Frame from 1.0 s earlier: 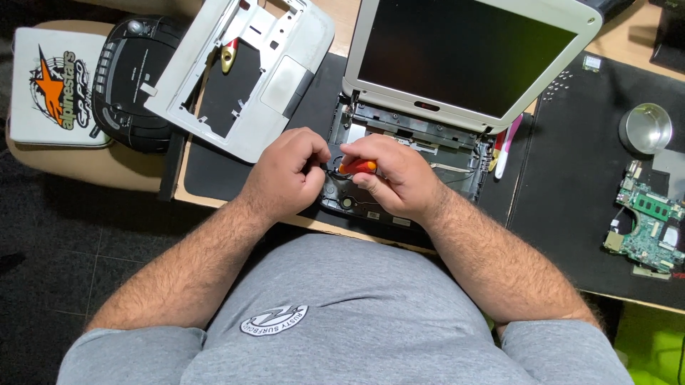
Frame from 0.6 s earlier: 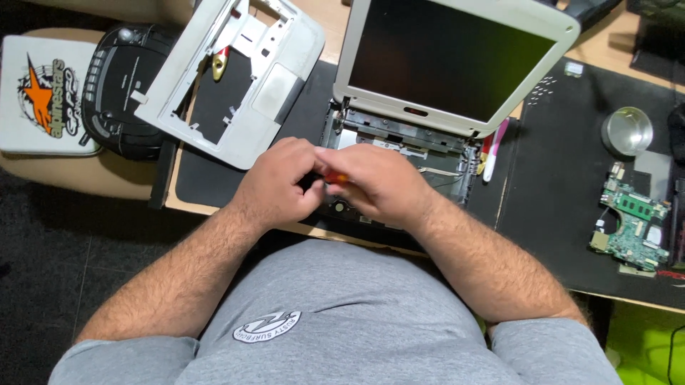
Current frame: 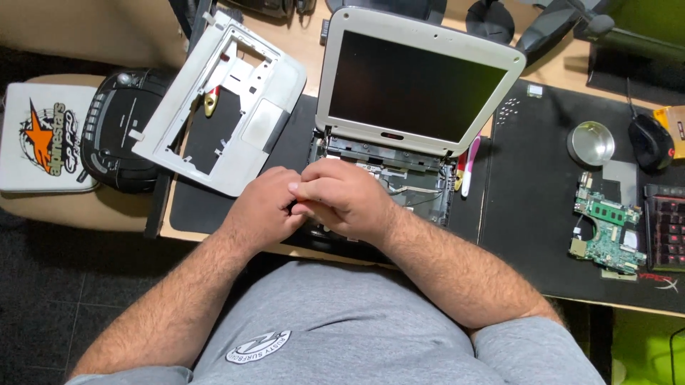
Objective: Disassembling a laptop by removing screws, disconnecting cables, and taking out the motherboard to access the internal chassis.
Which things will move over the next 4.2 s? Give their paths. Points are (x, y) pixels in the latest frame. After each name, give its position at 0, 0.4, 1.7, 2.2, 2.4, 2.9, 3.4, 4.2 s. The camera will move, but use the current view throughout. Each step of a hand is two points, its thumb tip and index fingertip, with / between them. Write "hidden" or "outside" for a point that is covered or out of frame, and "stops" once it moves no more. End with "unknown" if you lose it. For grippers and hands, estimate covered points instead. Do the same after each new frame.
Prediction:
left hand: (307, 206)/(296, 206) (309, 200)/(305, 201) (312, 200)/(310, 201) (316, 201)/(313, 207) (313, 203)/(308, 205) (320, 202)/(309, 203) (317, 208)/(306, 202) (315, 204)/(311, 200)
right hand: (295, 212)/(294, 196) (305, 202)/(297, 190) (301, 205)/(296, 193) (302, 201)/(291, 195) (309, 201)/(288, 193) (301, 214)/(289, 201) (297, 213)/(290, 199) (306, 209)/(299, 204)

